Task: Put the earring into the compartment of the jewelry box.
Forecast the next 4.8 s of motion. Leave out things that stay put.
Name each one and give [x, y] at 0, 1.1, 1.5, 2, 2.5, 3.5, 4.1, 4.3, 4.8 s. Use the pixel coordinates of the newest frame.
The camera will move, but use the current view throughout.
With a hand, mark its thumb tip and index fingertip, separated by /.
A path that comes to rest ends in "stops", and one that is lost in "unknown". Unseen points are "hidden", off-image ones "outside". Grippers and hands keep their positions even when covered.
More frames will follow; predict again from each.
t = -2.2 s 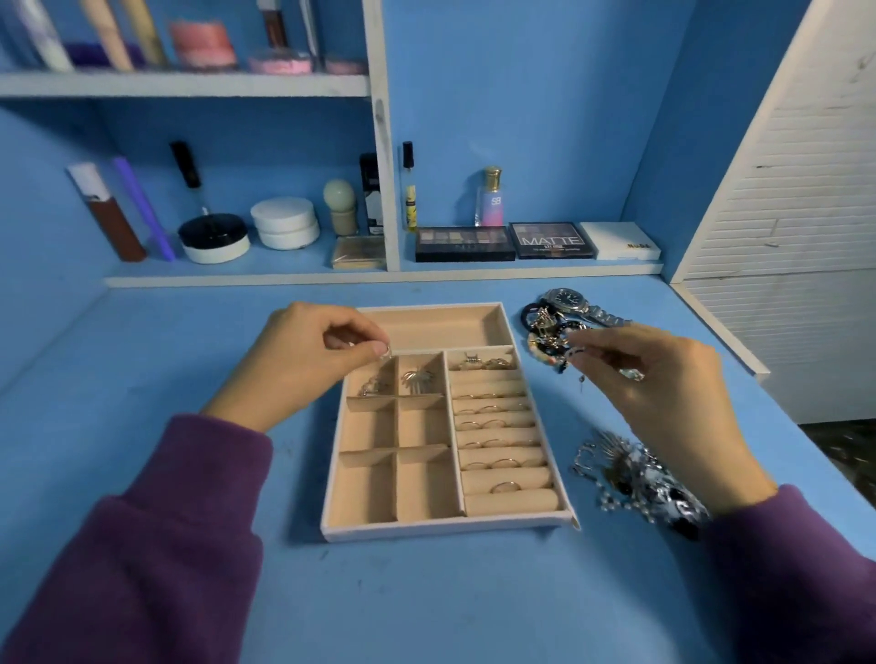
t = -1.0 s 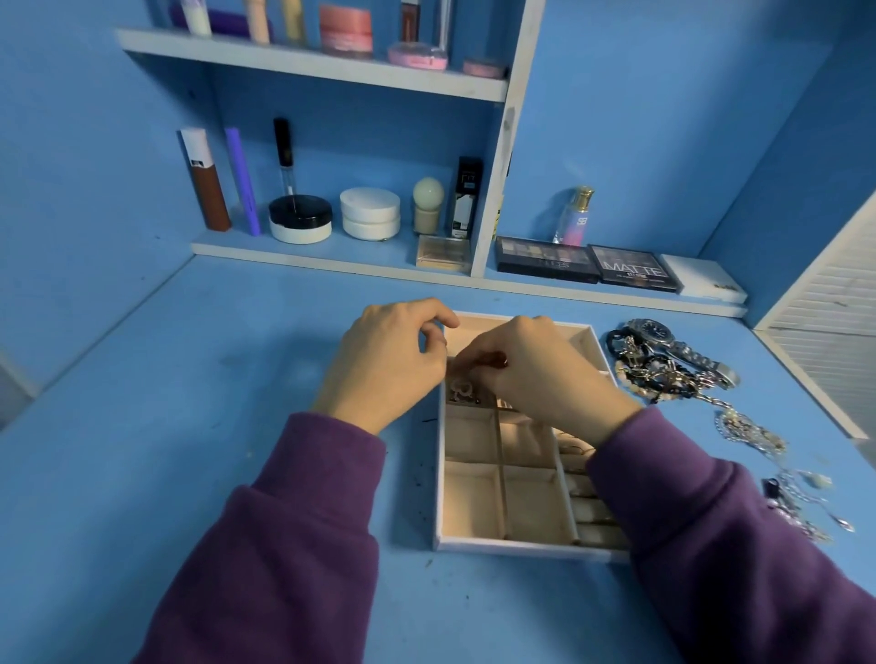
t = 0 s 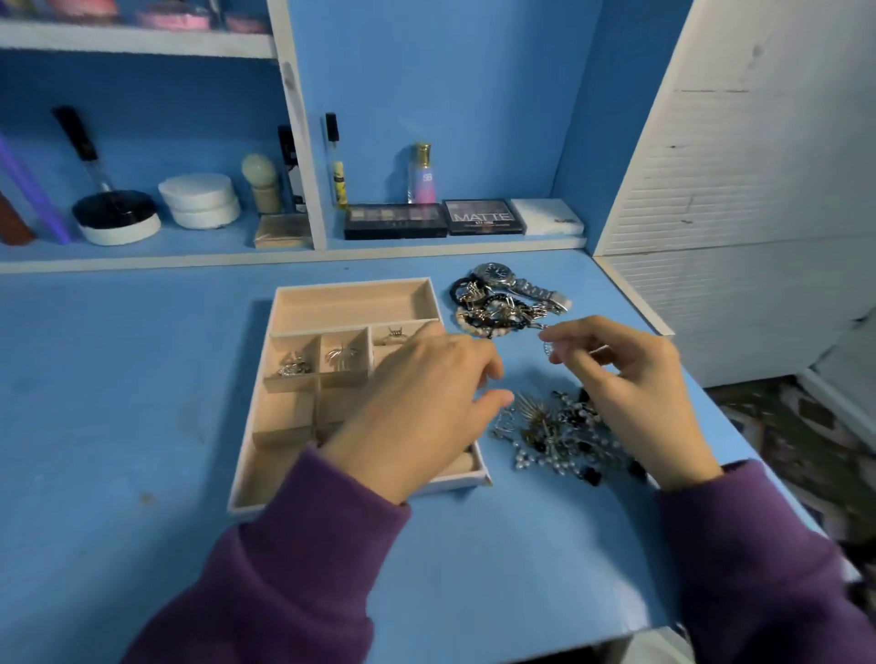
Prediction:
silver hoop earring: hidden hidden hidden [490, 370] [288, 336] [298, 364] stops
silver claw-shaped earring: [527, 409] [529, 369] [528, 359] [540, 347] [497, 336] [363, 324] [341, 359] stops
gold link chain necklace: [539, 433] [539, 433] [539, 433] [539, 433] [520, 400] hidden hidden hidden [507, 392]
left hand: [520, 379]/[509, 363] [520, 412]/[519, 386] [517, 415]/[517, 401] [506, 385]/[523, 365] [303, 337]/[312, 329] [288, 344]/[321, 347] [264, 338]/[302, 346] [264, 339]/[299, 349] [316, 333]/[350, 333]
right hand: [560, 345]/[538, 342] [540, 368]/[542, 375] [538, 371]/[533, 364] [556, 352]/[541, 342] [512, 331]/[478, 311] [364, 315]/[349, 304] [364, 319]/[332, 346] [362, 326]/[323, 353] [536, 341]/[496, 356]

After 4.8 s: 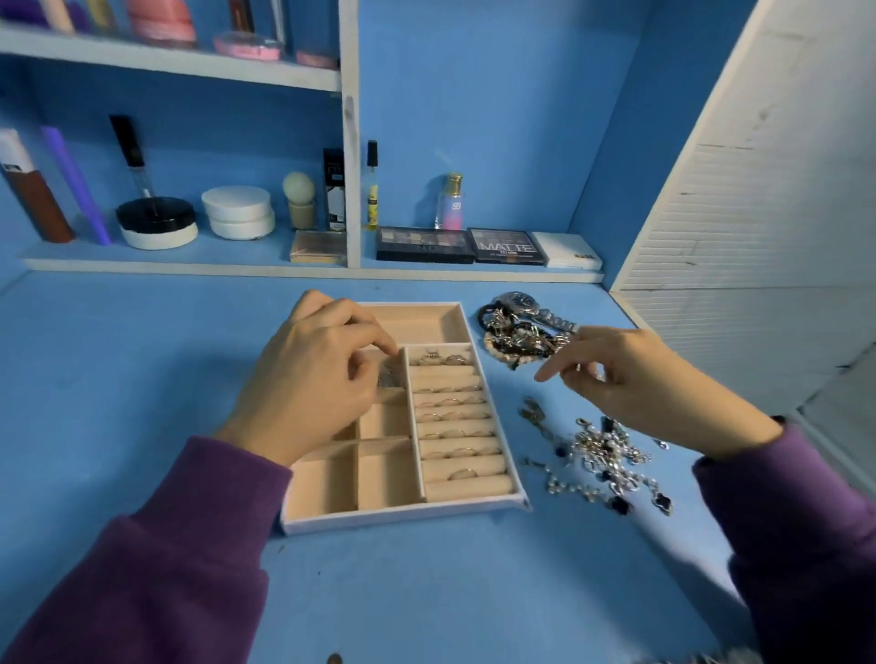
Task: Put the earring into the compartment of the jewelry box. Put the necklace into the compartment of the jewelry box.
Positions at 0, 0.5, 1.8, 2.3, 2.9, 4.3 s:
gold link chain necklace: [539, 419] [557, 442] [554, 351] [425, 317] [323, 378] [343, 418]
pearl necklace with black charm: [578, 490] [578, 490] [555, 480] [570, 332] [375, 370] [385, 421]
left hand: [360, 351]/[392, 353] [552, 416]/[578, 411] [572, 299]/[571, 306] [434, 263]/[442, 264] [323, 321]/[325, 327] [334, 378]/[353, 393]
right hand: [569, 371]/[531, 383] [605, 383]/[581, 382] [565, 487]/[572, 486] [566, 311]/[581, 322] [389, 329]/[399, 343] [484, 392]/[432, 404]

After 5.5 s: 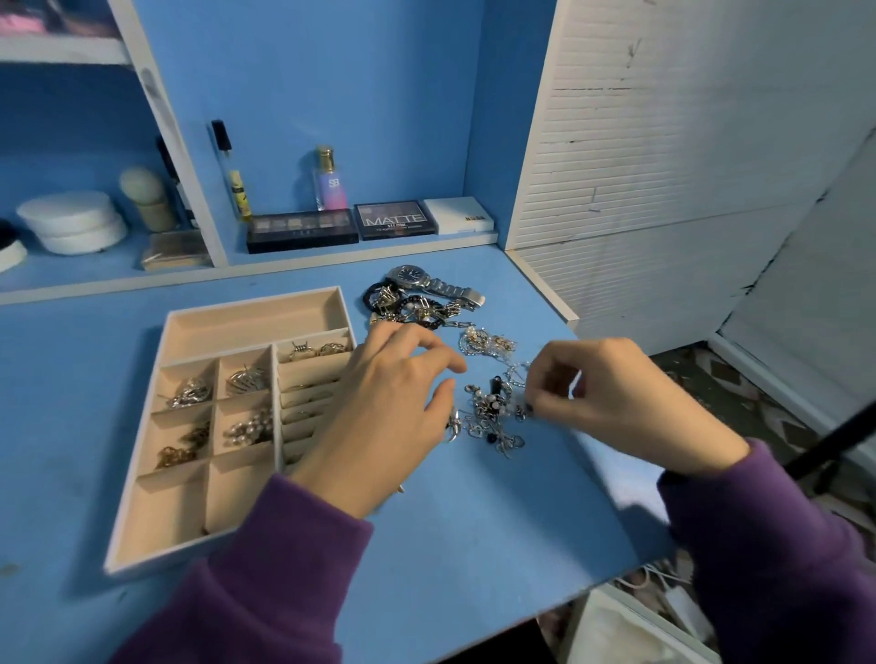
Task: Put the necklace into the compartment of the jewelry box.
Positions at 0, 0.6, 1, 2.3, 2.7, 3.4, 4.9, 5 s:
beaded necklace with black clover: [521, 408] [517, 297] [501, 295] [478, 407] stops
silver dangle earring with black bead: [495, 438] [495, 438] [495, 438] [403, 332] [438, 338] [441, 331] [418, 336] [424, 336]
silver dangle earring with black bead: [454, 424] [448, 416] [450, 415] hidden hidden [409, 430] stops
left hand: [453, 372]/[464, 366] [463, 407]/[473, 392] [436, 391]/[467, 378] [400, 302]/[417, 284] [426, 373]/[447, 352] [444, 324]/[450, 317] [421, 320]/[445, 311] [425, 323]/[448, 317]
right hand: [532, 398]/[531, 404] [530, 267]/[530, 261] [514, 269]/[510, 263] [426, 383]/[436, 394] [463, 302]/[463, 329] [457, 322]/[458, 338] [427, 364]/[436, 374] [436, 358]/[443, 369]

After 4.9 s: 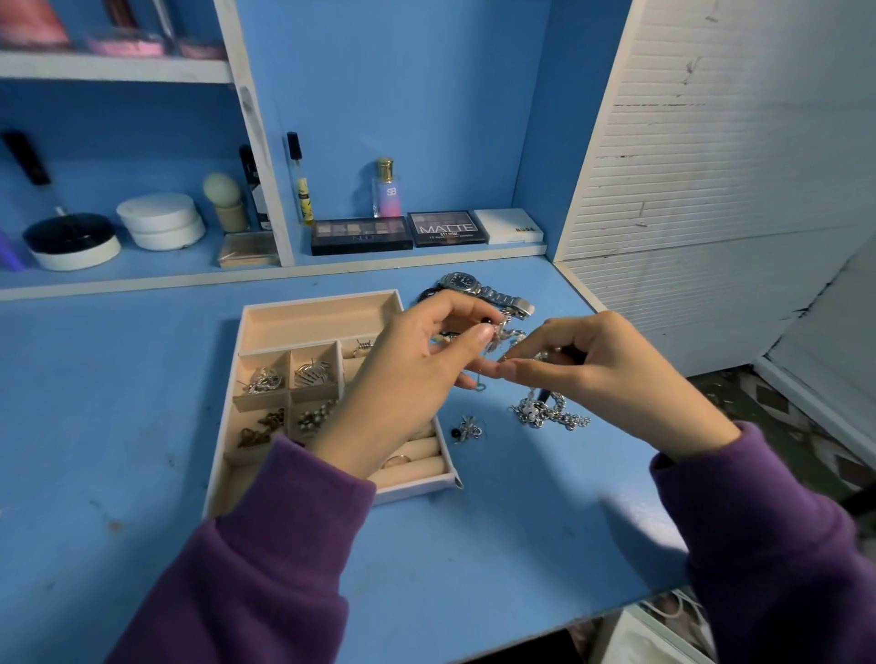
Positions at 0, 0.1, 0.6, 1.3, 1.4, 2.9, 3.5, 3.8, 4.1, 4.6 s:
left hand: [489, 325]/[512, 318] [492, 328]/[516, 323] [502, 341]/[517, 316] [493, 331]/[505, 323] [491, 331]/[502, 322] [477, 333]/[489, 319] [476, 325]/[486, 312] stops
right hand: [493, 367]/[501, 377] [500, 362]/[506, 372] [497, 350]/[502, 369] [504, 364]/[509, 380] [508, 360]/[514, 376] [497, 372]/[506, 384] [474, 362]/[471, 370] [484, 347]/[485, 351] [496, 343]/[502, 355] [483, 352]/[486, 371]

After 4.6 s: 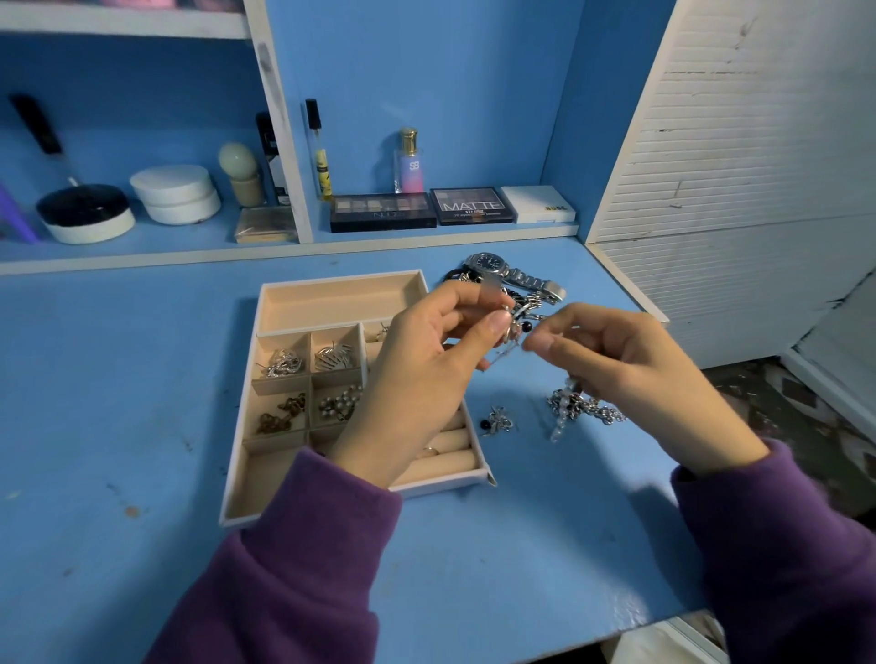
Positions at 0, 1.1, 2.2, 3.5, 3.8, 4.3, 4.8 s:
left hand: [511, 312]/[524, 300] [514, 324]/[521, 293] [513, 324]/[502, 303] [502, 333]/[508, 333] [497, 326]/[504, 330] [506, 332]/[515, 323] [504, 330]/[522, 321]
right hand: [523, 340]/[524, 360] [531, 375]/[520, 376] [521, 319]/[514, 337] [507, 333]/[512, 340] [502, 336]/[496, 329] [512, 333]/[522, 301] [511, 330]/[513, 300]

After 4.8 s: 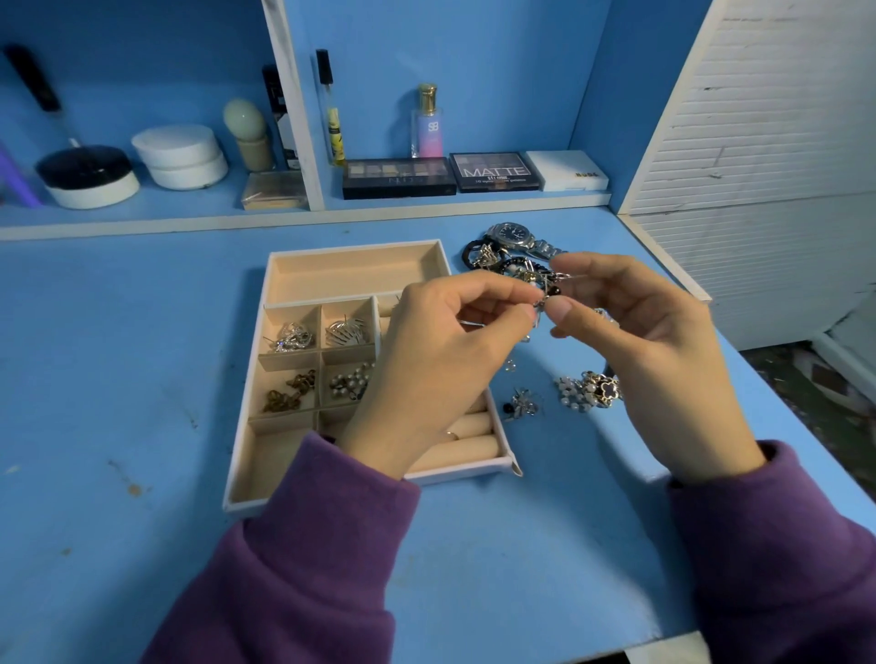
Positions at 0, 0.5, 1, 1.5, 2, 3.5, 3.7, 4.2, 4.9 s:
silver dangle earring with black bead: [543, 303] [546, 298] [541, 309] [542, 303] [548, 306] [512, 280] [511, 279] [511, 276] [358, 268]
silver dangle earring with black bead: [520, 404] [520, 404] [520, 404] [520, 404] [520, 404] [516, 405] [525, 384] [565, 316] [481, 314]
left hand: [535, 304]/[557, 294] [536, 302]/[558, 294] [541, 315]/[546, 313] [540, 303]/[548, 305] [554, 311]/[564, 301] [493, 259]/[512, 258] [491, 256]/[512, 257] [488, 260]/[507, 254] [339, 255]/[360, 250]
right hand: [543, 304]/[547, 270] [548, 307]/[544, 300] [547, 304]/[544, 303] [551, 299]/[547, 286] [555, 298]/[564, 312] [525, 412]/[506, 400] [521, 375]/[523, 381] [577, 320]/[570, 329] [489, 296]/[484, 315]

